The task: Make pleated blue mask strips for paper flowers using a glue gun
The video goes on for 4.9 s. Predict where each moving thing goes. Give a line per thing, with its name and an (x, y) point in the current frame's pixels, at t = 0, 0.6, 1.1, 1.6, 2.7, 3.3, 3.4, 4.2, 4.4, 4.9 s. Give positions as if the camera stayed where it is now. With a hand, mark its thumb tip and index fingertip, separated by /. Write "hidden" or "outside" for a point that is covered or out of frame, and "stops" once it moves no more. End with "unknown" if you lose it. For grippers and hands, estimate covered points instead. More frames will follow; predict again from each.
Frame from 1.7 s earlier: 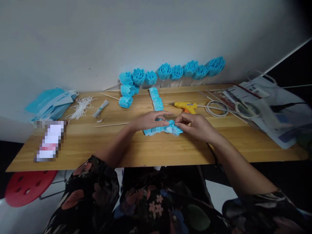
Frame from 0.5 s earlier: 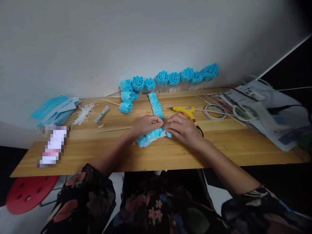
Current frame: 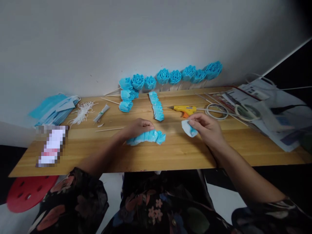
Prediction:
long strip of pleated blue mask petals: (146, 137) (150, 143) stops
small blue mask petal: (189, 128) (169, 117) (162, 112) (163, 114) (166, 110) (164, 111) (164, 112) (164, 115) stops
left hand: (154, 128)/(153, 132) (165, 119)/(165, 118) (161, 110)/(158, 116) (161, 108)/(160, 115) (164, 113)/(160, 119) (166, 117)/(160, 120) stops
right hand: (186, 121)/(185, 122) (166, 113)/(167, 105) (171, 112)/(166, 106) (167, 115)/(168, 113) (167, 111)/(167, 106) (166, 111)/(169, 109) (169, 108)/(167, 111) (166, 113)/(167, 113) (167, 114)/(166, 114) (166, 114)/(163, 115)

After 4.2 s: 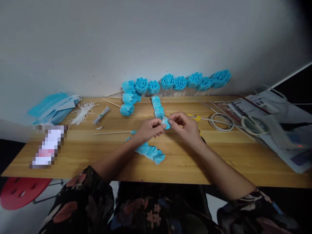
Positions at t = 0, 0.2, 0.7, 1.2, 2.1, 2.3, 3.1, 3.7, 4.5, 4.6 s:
yellow hot glue gun: (194, 118) (194, 118) (194, 118) (194, 118) (194, 118) (194, 118) (194, 118) (194, 118) (186, 116) (187, 112)
small blue mask petal: (166, 123) (165, 122) (164, 123) (165, 119) (166, 123) (166, 123) (169, 125) (165, 124) (160, 116) (160, 115)
left hand: (168, 126)/(162, 130) (167, 124)/(161, 129) (168, 124)/(162, 129) (166, 121)/(161, 127) (166, 119)/(162, 126) (166, 122)/(162, 126) (166, 128)/(163, 130) (163, 123)/(159, 124) (158, 114)/(155, 118) (157, 113)/(154, 117)
right hand: (169, 121)/(169, 121) (169, 122)/(167, 122) (168, 123)/(165, 124) (167, 121)/(165, 118) (167, 123)/(166, 118) (168, 123)/(166, 118) (166, 127)/(162, 119) (179, 117)/(176, 113) (190, 125)/(191, 121) (191, 121)/(192, 117)

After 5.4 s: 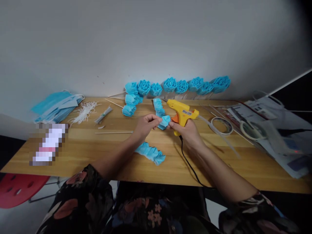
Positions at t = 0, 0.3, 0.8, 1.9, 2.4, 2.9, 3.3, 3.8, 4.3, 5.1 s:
yellow hot glue gun: (181, 110) (181, 111) (193, 113) (176, 122) (176, 123) (176, 123) (178, 122) (178, 122) (176, 123) (187, 120)
small blue mask petal: (165, 122) (165, 122) (156, 113) (155, 111) (155, 110) (154, 109) (156, 111) (157, 111) (156, 111) (161, 117)
left hand: (164, 119)/(159, 123) (164, 120)/(161, 122) (152, 111)/(151, 114) (152, 109)/(149, 113) (152, 108)/(149, 112) (150, 107)/(148, 110) (154, 109)/(151, 112) (155, 110)/(152, 113) (154, 109)/(151, 112) (159, 114)/(156, 116)
right hand: (167, 123)/(170, 123) (169, 120)/(172, 123) (187, 118)/(182, 121) (172, 131)/(171, 114) (172, 131)/(171, 115) (172, 130)/(170, 117) (174, 128)/(169, 128) (173, 129)/(168, 117) (173, 130)/(167, 122) (187, 116)/(192, 127)

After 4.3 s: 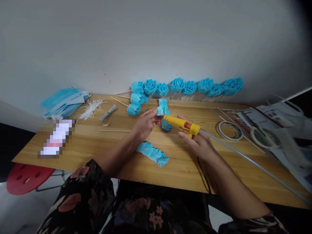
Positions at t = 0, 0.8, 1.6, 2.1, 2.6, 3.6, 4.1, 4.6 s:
yellow hot glue gun: (183, 125) (194, 122) (198, 123) (203, 123) stops
small blue mask petal: (162, 111) (167, 117) (171, 123) (171, 123) (171, 123) (171, 123) (172, 124) (174, 123)
left hand: (160, 109)/(157, 112) (165, 114)/(162, 117) (170, 119)/(166, 123) (170, 120)/(166, 124) (172, 122)/(168, 126) (170, 123)/(166, 127) (170, 124)/(167, 128) (173, 128)/(169, 127)
right hand: (178, 132)/(173, 123) (194, 118)/(198, 130) (175, 126)/(168, 116) (173, 125)/(169, 114) (173, 126)/(170, 116) (172, 126)/(168, 117) (171, 128)/(167, 117) (174, 125)/(170, 114)

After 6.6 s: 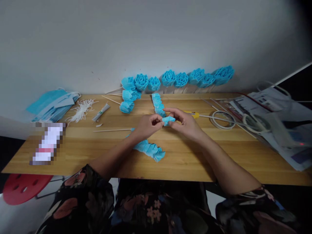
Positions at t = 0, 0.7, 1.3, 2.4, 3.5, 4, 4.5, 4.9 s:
small blue mask petal: (168, 121) (166, 119) (166, 130) (164, 140) stops
small blue mask petal: hidden hidden (161, 120) (161, 116) (156, 109) (159, 117) stops
left hand: (164, 123)/(161, 126) (164, 121)/(160, 123) (154, 108)/(153, 115) (156, 112)/(155, 123) (154, 107)/(152, 110) (157, 116)/(155, 121) (158, 116)/(157, 123) (157, 117)/(157, 124)
right hand: (167, 123)/(162, 111) (171, 115)/(168, 110) (169, 125)/(167, 123) (169, 118)/(167, 119) (194, 120)/(198, 122) (169, 119)/(165, 111) (163, 121)/(155, 112) (163, 121)/(157, 113)

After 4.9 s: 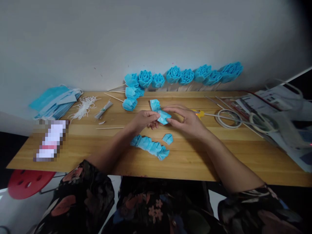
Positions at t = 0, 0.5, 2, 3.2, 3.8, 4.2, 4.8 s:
yellow hot glue gun: (197, 114) (197, 114) (197, 114) (197, 114) (197, 114) (195, 120) (221, 110)
small blue mask petal: (164, 118) (164, 121) (163, 121) (162, 117) (163, 115) (162, 112) (161, 110)
left hand: (162, 115)/(161, 122) (163, 118)/(161, 124) (164, 118)/(162, 125) (162, 114)/(160, 119) (162, 113)/(159, 118) (161, 112)/(157, 116) (159, 111)/(157, 113)
right hand: (168, 119)/(161, 111) (166, 121)/(160, 117) (167, 121)/(163, 118) (171, 118)/(162, 119) (203, 120)/(207, 126) (196, 125)/(195, 119) (215, 110)/(203, 109)

